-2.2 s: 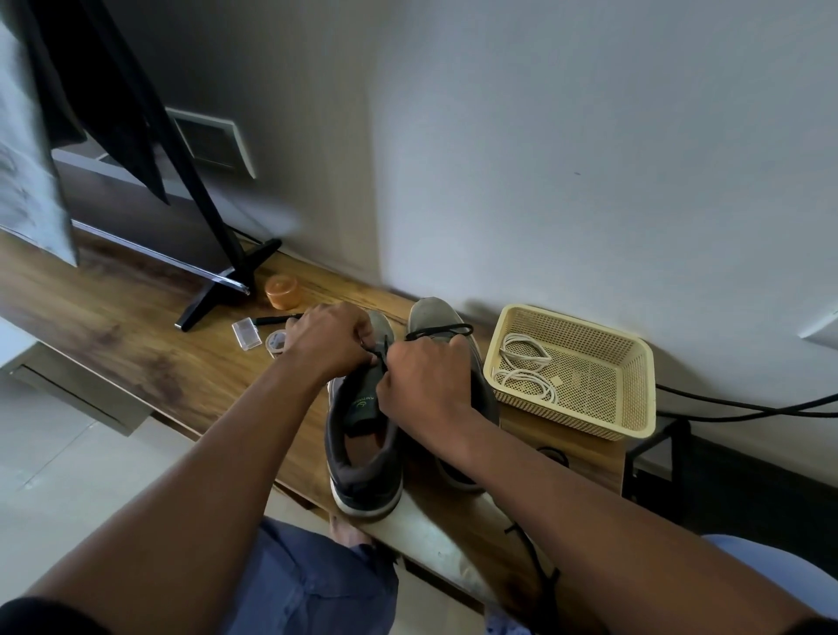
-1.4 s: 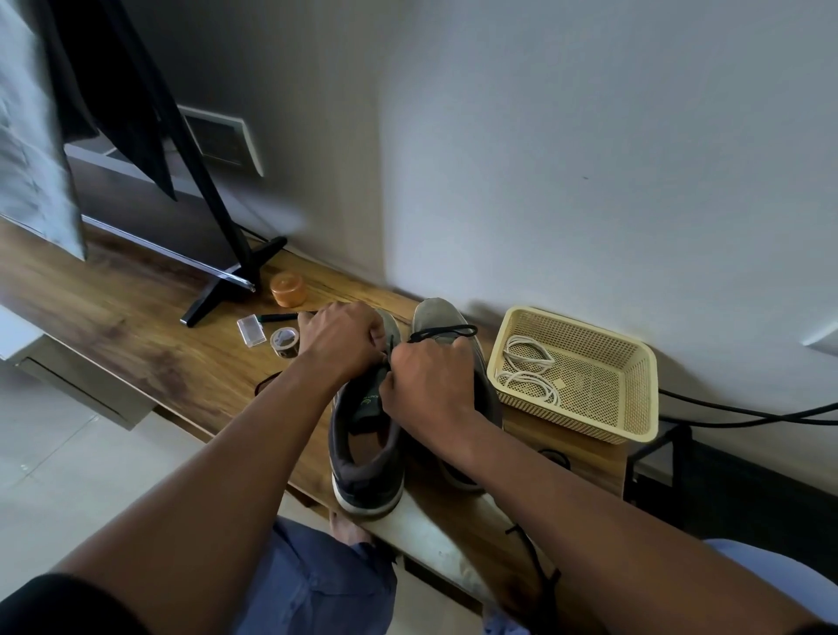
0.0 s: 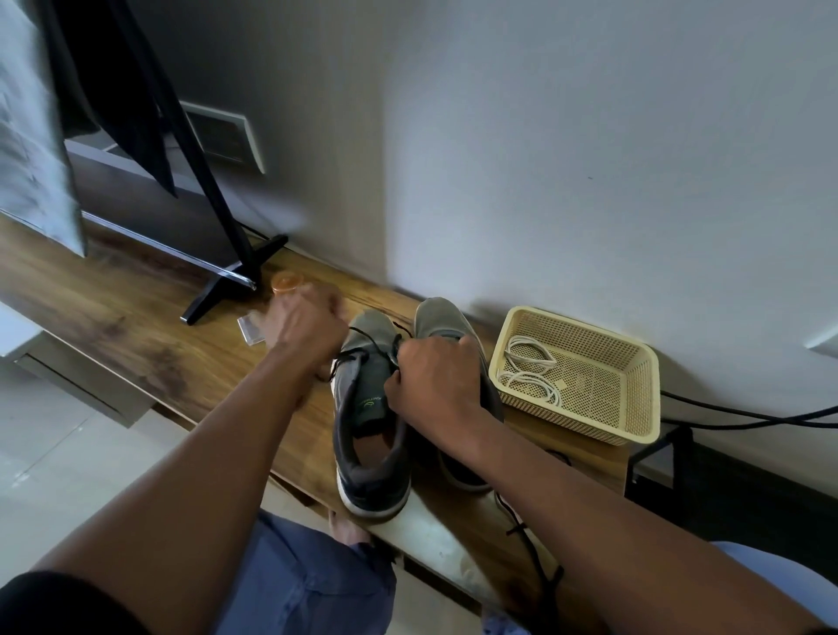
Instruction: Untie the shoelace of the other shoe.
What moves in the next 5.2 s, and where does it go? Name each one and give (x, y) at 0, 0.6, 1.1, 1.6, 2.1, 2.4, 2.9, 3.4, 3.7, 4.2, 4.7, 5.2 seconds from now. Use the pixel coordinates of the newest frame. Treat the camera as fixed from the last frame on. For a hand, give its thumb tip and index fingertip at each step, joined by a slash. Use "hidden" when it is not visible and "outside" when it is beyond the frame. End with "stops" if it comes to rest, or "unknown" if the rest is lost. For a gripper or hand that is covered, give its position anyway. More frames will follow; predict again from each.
black shoelace: (368, 340) (388, 349) (364, 338) (383, 343) (371, 342) (380, 347) (369, 341) (362, 338) (351, 338) (370, 349) (358, 335) (357, 341)
left hand: (337, 317)/(340, 314) (382, 344)/(371, 337) (345, 332)/(358, 319) (370, 335)/(362, 329) (372, 357)/(374, 338) (364, 335)/(361, 332) (371, 354)/(364, 335) (329, 317)/(324, 315) (303, 316)/(313, 321) (367, 361)/(367, 336) (321, 323)/(327, 314) (305, 329)/(301, 294)

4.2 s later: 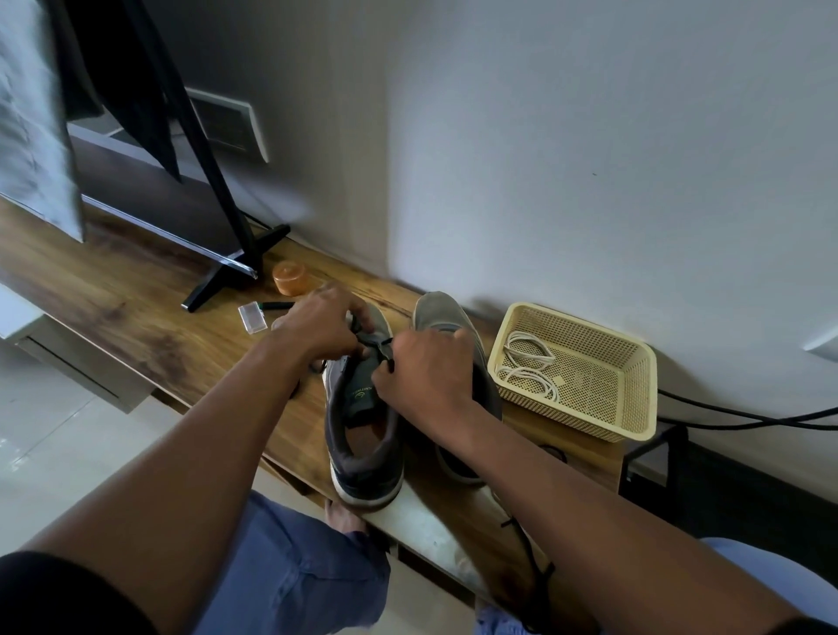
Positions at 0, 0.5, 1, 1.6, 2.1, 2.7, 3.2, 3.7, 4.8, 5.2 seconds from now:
black shoelace: (372, 343) (360, 328) (359, 335) (369, 340) (365, 345) (358, 349) (354, 347) (355, 329) (345, 342) (349, 339)
left hand: (368, 354)/(369, 330) (324, 316)/(330, 307) (308, 321)/(304, 287) (371, 350)/(369, 329) (350, 349)/(354, 345) (352, 351)/(337, 361) (340, 356)/(343, 360) (326, 356)/(320, 362) (333, 363)/(329, 368) (339, 362)/(331, 366)
right hand: (390, 368)/(409, 373) (390, 356)/(408, 367) (389, 361)/(408, 369) (386, 359)/(409, 370) (396, 360)/(413, 373) (372, 347)/(379, 357) (370, 346)/(367, 352) (398, 308)/(403, 314) (370, 349)/(363, 347) (374, 347)/(372, 349)

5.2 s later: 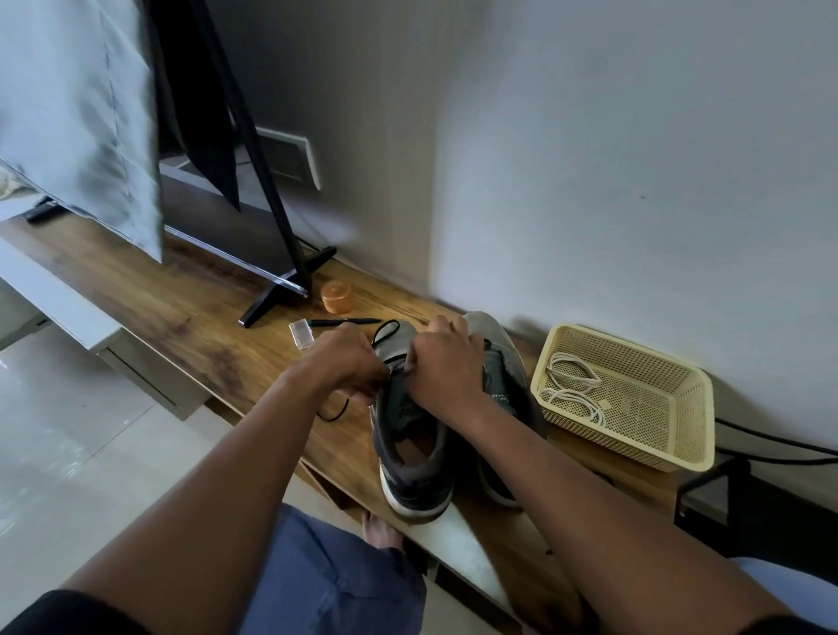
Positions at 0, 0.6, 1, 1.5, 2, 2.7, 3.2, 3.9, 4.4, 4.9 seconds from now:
black shoelace: (394, 356) (403, 354) (398, 355) (438, 347) (421, 349) (419, 349) (441, 332) (414, 363) (415, 350) (450, 338)
left hand: (384, 378)/(376, 381) (391, 373)/(383, 375) (390, 373)/(389, 379) (400, 377)/(390, 379) (393, 373)/(390, 377) (401, 369)/(396, 379) (394, 371)/(387, 376) (394, 369)/(393, 380) (392, 375)/(387, 384) (408, 327)/(401, 330)
right hand: (417, 364)/(415, 367) (427, 347)/(422, 348) (427, 376)/(427, 374) (488, 322)/(485, 323) (448, 336)/(433, 326) (422, 346)/(433, 360) (468, 302)/(461, 302) (416, 364)/(420, 370) (426, 353)/(424, 358) (452, 294)/(444, 295)

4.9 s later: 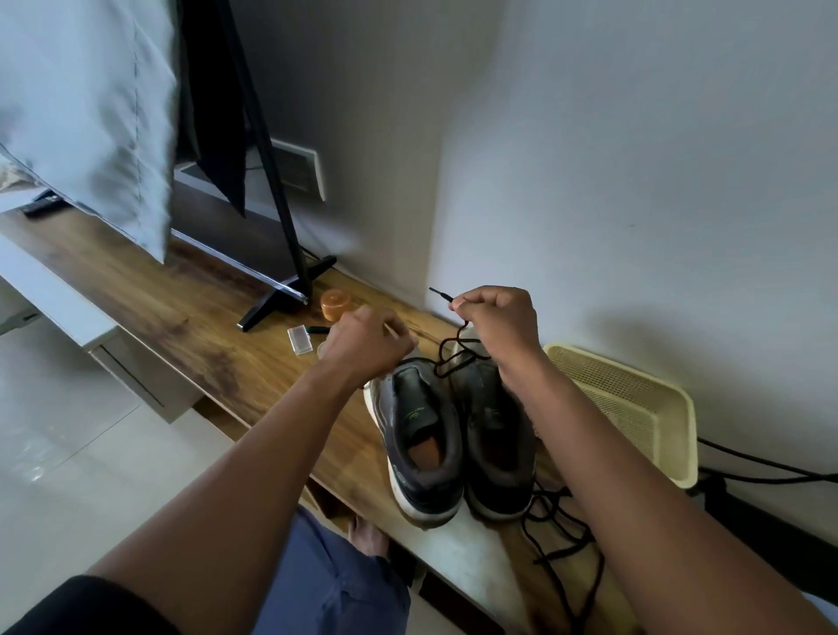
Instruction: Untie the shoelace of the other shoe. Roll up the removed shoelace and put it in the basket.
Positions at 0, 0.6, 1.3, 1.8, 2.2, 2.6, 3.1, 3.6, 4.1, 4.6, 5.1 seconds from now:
black shoelace: (454, 348) (503, 366) (613, 446) (623, 343) (590, 362) (559, 356) (595, 341) (529, 366) (608, 315) (533, 382) (604, 324)
left hand: (414, 336)/(406, 338) (476, 360)/(511, 330) (560, 395)/(599, 394) (583, 391)/(596, 396) (580, 332)/(564, 354) (515, 318)/(505, 353) (580, 370)/(560, 391) (520, 302)/(498, 344) (568, 365)/(530, 398) (505, 296)/(477, 350) (573, 375)/(533, 411)
right hand: (458, 305)/(451, 306) (525, 381)/(519, 356) (581, 407)/(547, 448) (688, 281)/(630, 257) (577, 328)/(550, 353) (557, 319)/(516, 348) (591, 307)/(555, 318) (525, 355)/(500, 389) (619, 284)/(582, 285) (523, 361)/(504, 400) (614, 290)/(579, 290)

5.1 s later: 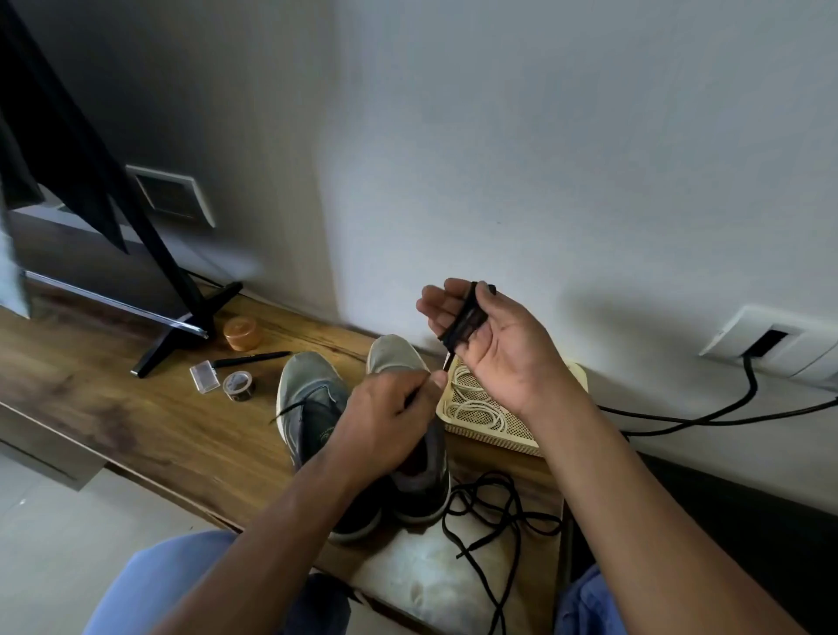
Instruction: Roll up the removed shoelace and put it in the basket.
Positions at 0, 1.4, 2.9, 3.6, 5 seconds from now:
black shoelace: (465, 322) (431, 380) (403, 393) (411, 359) (414, 352)
left hand: (443, 373)/(414, 413) (389, 324)/(374, 365) (403, 334)/(409, 365) (393, 321)/(407, 334) (390, 326)/(406, 350)
right hand: (471, 289)/(440, 293) (414, 350)/(399, 381) (391, 380)/(374, 400) (410, 327)/(386, 339) (421, 322)/(412, 344)

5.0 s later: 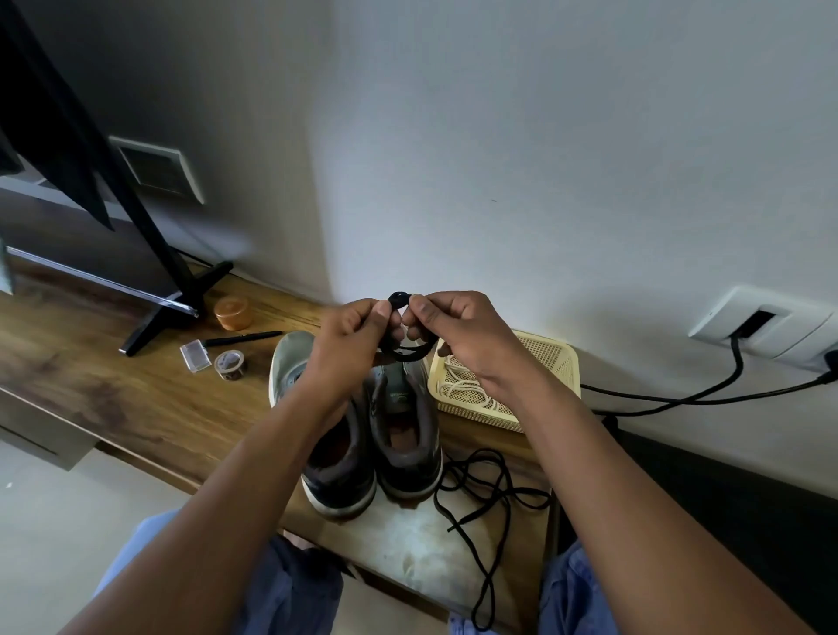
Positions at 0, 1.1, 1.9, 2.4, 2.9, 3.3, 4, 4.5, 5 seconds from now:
black shoelace: (407, 330) (539, 352) (536, 374) (537, 375) (539, 389) (541, 404) (541, 404) hidden hidden
black shoelace: (487, 498) (487, 498) (487, 498) (487, 498) (487, 498) (487, 498) (494, 496) (501, 473) (482, 466)
left hand: (383, 305)/(399, 330) (518, 335)/(522, 356) (514, 356)/(504, 361) (511, 354)/(502, 358) (487, 336)/(497, 333) (466, 448)/(472, 448) (446, 420)/(475, 403) (442, 368)/(439, 366) (431, 342)/(423, 360)
right hand: (414, 301)/(405, 323) (538, 337)/(546, 346) (542, 357)/(538, 356) (550, 364)/(547, 352) (511, 395)/(521, 386) (504, 520)/(510, 503) (490, 455)/(488, 448) (511, 344)/(522, 350) (447, 333)/(427, 344)

